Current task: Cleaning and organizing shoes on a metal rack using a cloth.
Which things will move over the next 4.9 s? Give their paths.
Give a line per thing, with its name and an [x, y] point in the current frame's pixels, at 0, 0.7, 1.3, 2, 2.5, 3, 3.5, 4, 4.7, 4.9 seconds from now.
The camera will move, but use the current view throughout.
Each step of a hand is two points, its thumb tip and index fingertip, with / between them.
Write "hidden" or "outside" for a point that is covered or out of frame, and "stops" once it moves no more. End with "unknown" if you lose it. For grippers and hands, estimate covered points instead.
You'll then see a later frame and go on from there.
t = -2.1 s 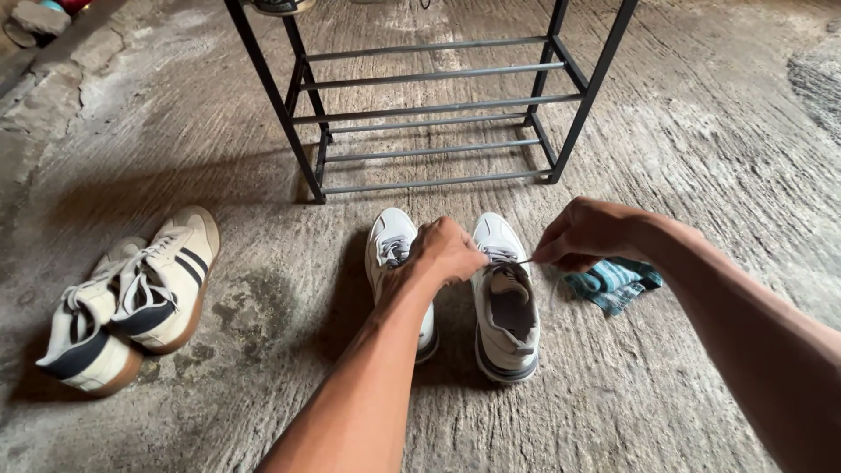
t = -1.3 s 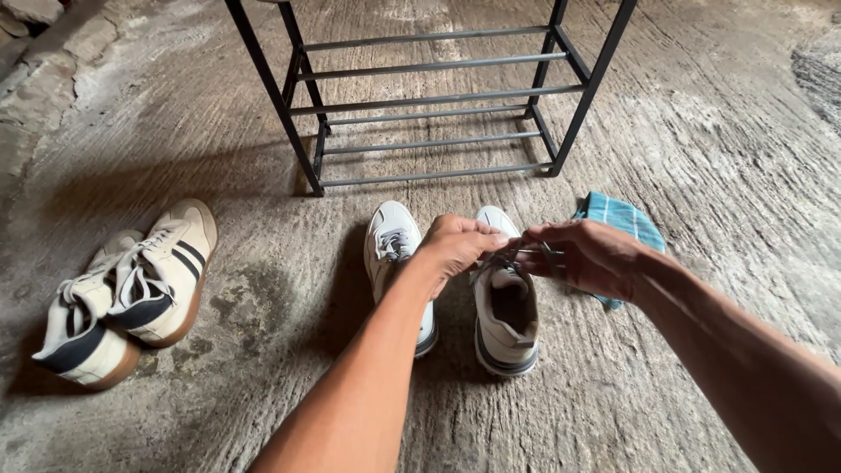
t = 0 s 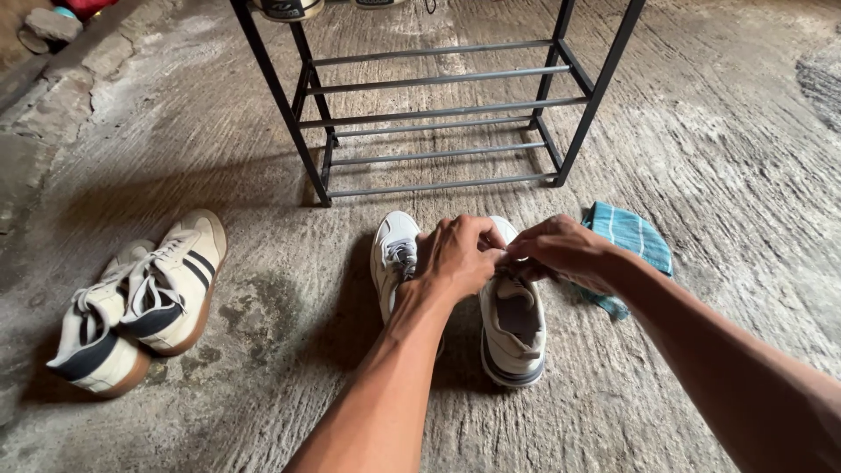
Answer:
white sneaker with grey laces: [511, 313] [508, 310] [508, 307] [502, 300] [502, 296] [506, 281] [523, 227] [487, 222] [476, 230] [465, 228]
teal striped cloth: [626, 250] [626, 250] [626, 250] [626, 250] [601, 252] [598, 255] [551, 160] [565, 207] [536, 185] [543, 203]
left hand: [502, 256]/[500, 251] [500, 240]/[490, 243] [481, 246]/[484, 254] [468, 251]/[464, 264] [490, 302]/[482, 294] [480, 272]/[466, 273] [501, 209]/[514, 183] [468, 184]/[466, 157] [455, 193]/[474, 166] [443, 179]/[455, 164]
right hand: [512, 255]/[505, 259] [505, 260]/[499, 266] [499, 253]/[508, 239] [531, 271]/[532, 265] [622, 261]/[667, 252] [628, 215]/[635, 216] [516, 144]/[515, 105] [530, 168]/[480, 152] [522, 167]/[462, 138] [521, 177]/[446, 155]

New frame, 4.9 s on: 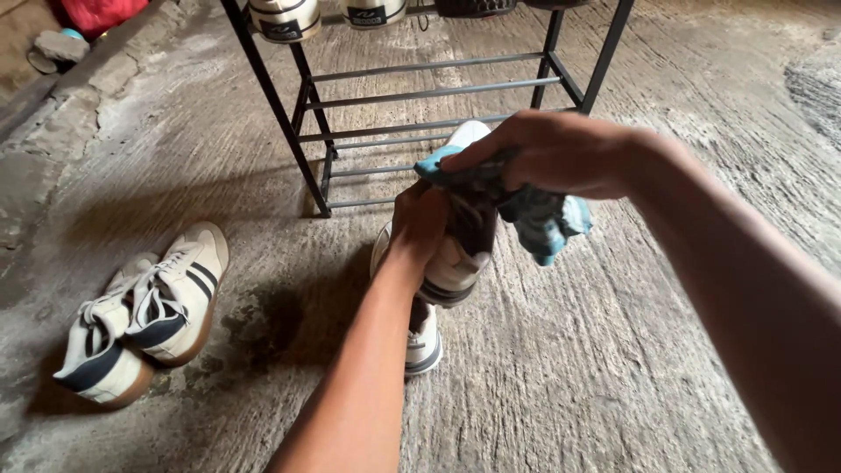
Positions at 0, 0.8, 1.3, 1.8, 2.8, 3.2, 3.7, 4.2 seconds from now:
white sneaker with grey laces: [463, 234] [521, 229] [516, 224] [495, 222] [488, 202] [470, 220] [513, 210] [481, 218]
teal striped cloth: [526, 204] [593, 195] [550, 176] [539, 190] [553, 197] [582, 239] [625, 132] [559, 211]
left hand: [440, 187]/[452, 173] [442, 205]/[477, 211] [469, 196]/[510, 198] [444, 193]/[474, 179] [431, 203]/[462, 189] [439, 199]/[472, 186] [474, 198]/[501, 183] [448, 178]/[488, 167]
right hand: [513, 183]/[442, 164] [583, 176]/[532, 128] [551, 199]/[499, 149] [547, 212]/[465, 184] [542, 165]/[495, 128] [562, 216]/[496, 202] [639, 116]/[605, 94] [567, 173]/[506, 149]

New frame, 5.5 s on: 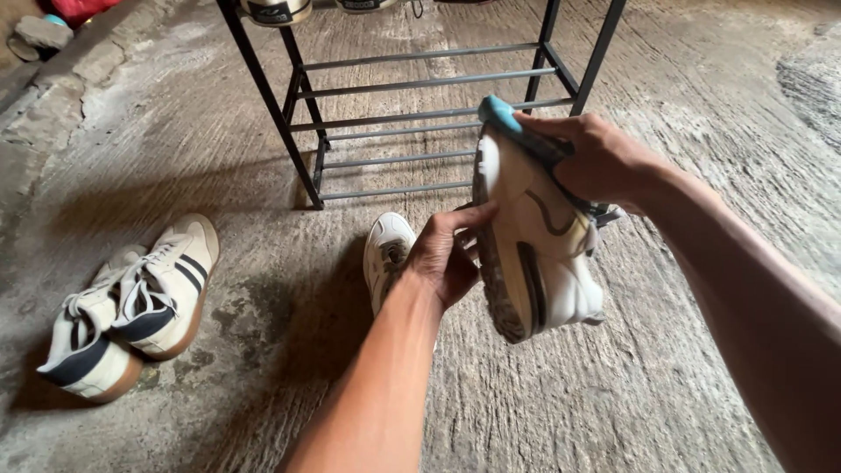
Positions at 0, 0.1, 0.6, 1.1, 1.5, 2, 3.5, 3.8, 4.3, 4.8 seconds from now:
white sneaker with grey laces: [532, 236] [528, 236] [503, 249] [529, 207] [539, 215] [517, 195] [495, 206] [504, 197] [491, 191] [461, 203]
teal striped cloth: [532, 142] [531, 151] [591, 222] [651, 106] [495, 108] [655, 170] [604, 253] [645, 270] [532, 312] [623, 250]
left hand: [490, 214]/[500, 216] [484, 214]/[495, 215] [460, 203]/[477, 218] [482, 160]/[526, 175] [485, 145]/[515, 130] [481, 135]/[521, 146] [453, 163]/[491, 181] [455, 168]/[490, 191] [443, 176]/[463, 201] [424, 188]/[448, 208]
right hand: [560, 175]/[516, 119] [557, 178]/[507, 126] [611, 197]/[525, 192] [686, 99]/[643, 50] [508, 124]/[471, 120] [706, 110]/[654, 119] [663, 236]/[594, 222] [647, 240]/[638, 239] [555, 264]/[557, 260] [622, 192]/[618, 202]

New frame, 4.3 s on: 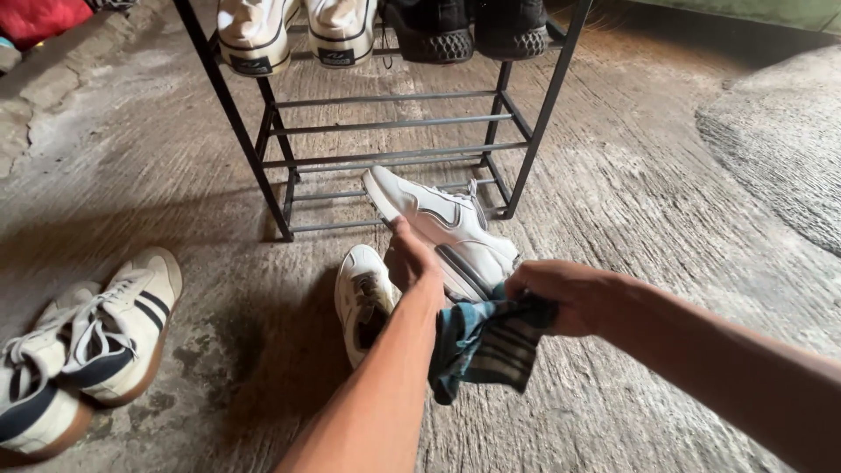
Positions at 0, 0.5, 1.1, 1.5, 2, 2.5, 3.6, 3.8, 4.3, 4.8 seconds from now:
white sneaker with grey laces: [444, 230] [410, 245] [478, 271] [439, 254] [433, 217] [418, 198] [445, 267] [431, 262] [456, 298] [454, 305]
teal striped cloth: [486, 342] [553, 286] [521, 241] [522, 262] [546, 172] [485, 146] hidden [531, 186] [579, 290] [528, 301]
left hand: [399, 217]/[419, 238] [382, 229]/[405, 246] [449, 247]/[479, 247] [417, 251]/[446, 243] [404, 223]/[433, 220] [406, 210]/[438, 200] [407, 243]/[431, 258] [409, 252]/[433, 264] [403, 300]/[425, 307] [411, 296]/[434, 302]
right hand: [505, 296]/[506, 292] [556, 231]/[554, 240] [531, 232]/[492, 201] [525, 242]/[472, 219] [548, 181]/[516, 167] [478, 188]/[433, 181] [480, 199]/[416, 214] [536, 181]/[501, 200] [577, 252]/[581, 268] [552, 283]/[548, 285]

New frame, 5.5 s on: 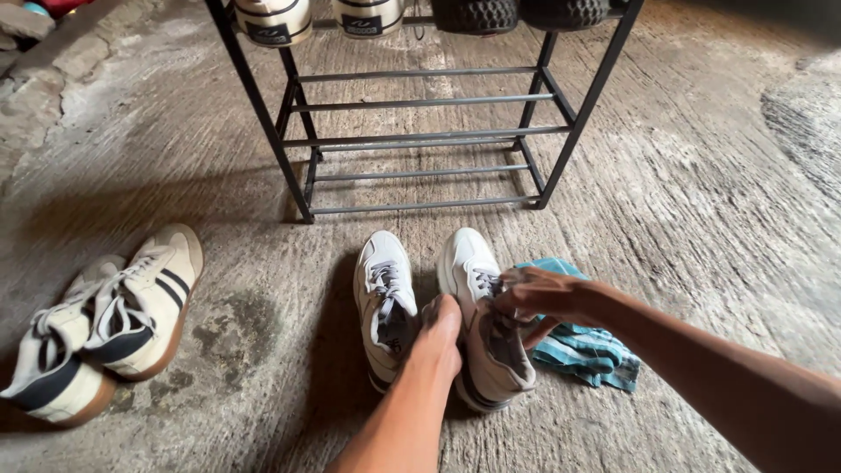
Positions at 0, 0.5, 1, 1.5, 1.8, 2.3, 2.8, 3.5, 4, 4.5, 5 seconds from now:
white sneaker with grey laces: [484, 319] [464, 317] [402, 385] stops
white sneaker with grey laces: [386, 307] [386, 307] [359, 338] [348, 358] [349, 362] [358, 359] [372, 345] [376, 346] [368, 369] [383, 354] [382, 353]
left hand: [442, 295]/[464, 300] [442, 275]/[444, 282] [375, 322]/[367, 287] [379, 321]/[378, 299] [394, 305]/[385, 304] [370, 252]/[371, 262] [378, 306]/[368, 264] [380, 305]/[376, 294] [384, 320]/[371, 299] [351, 311]/[346, 286] [342, 311]/[321, 278]
right hand: [494, 300]/[495, 294] [490, 287]/[483, 274] [385, 323]/[411, 311] [428, 197]/[425, 224] [437, 161]/[428, 181] [418, 273]/[411, 273] [407, 303]/[409, 253] [415, 333]/[422, 316] [403, 299]/[417, 289] [443, 292]/[445, 291] [457, 291]/[458, 292]

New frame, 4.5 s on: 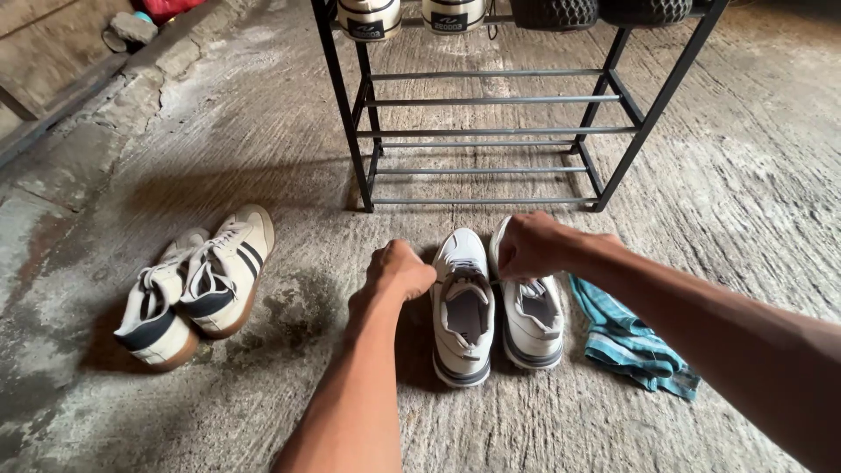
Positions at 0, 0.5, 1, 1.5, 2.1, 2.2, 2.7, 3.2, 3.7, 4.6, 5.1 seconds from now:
left hand: [414, 287]/[410, 266] [407, 286]/[387, 257] [462, 233]/[465, 240] [464, 226]/[475, 218] [472, 232]/[467, 230] [474, 227]/[468, 225] [468, 213]/[464, 218] [413, 235]/[409, 242] [374, 286]/[362, 287] [420, 276]/[420, 266] [466, 246]/[463, 253]
right hand: [505, 273]/[507, 273] [518, 274]/[518, 275] [483, 225]/[490, 253] [489, 220]/[479, 222] [483, 212]/[478, 224] [481, 215]/[481, 227] [487, 242]/[474, 242] [509, 224]/[515, 244] [546, 253]/[567, 276] [504, 274]/[496, 281] [486, 235]/[474, 245]

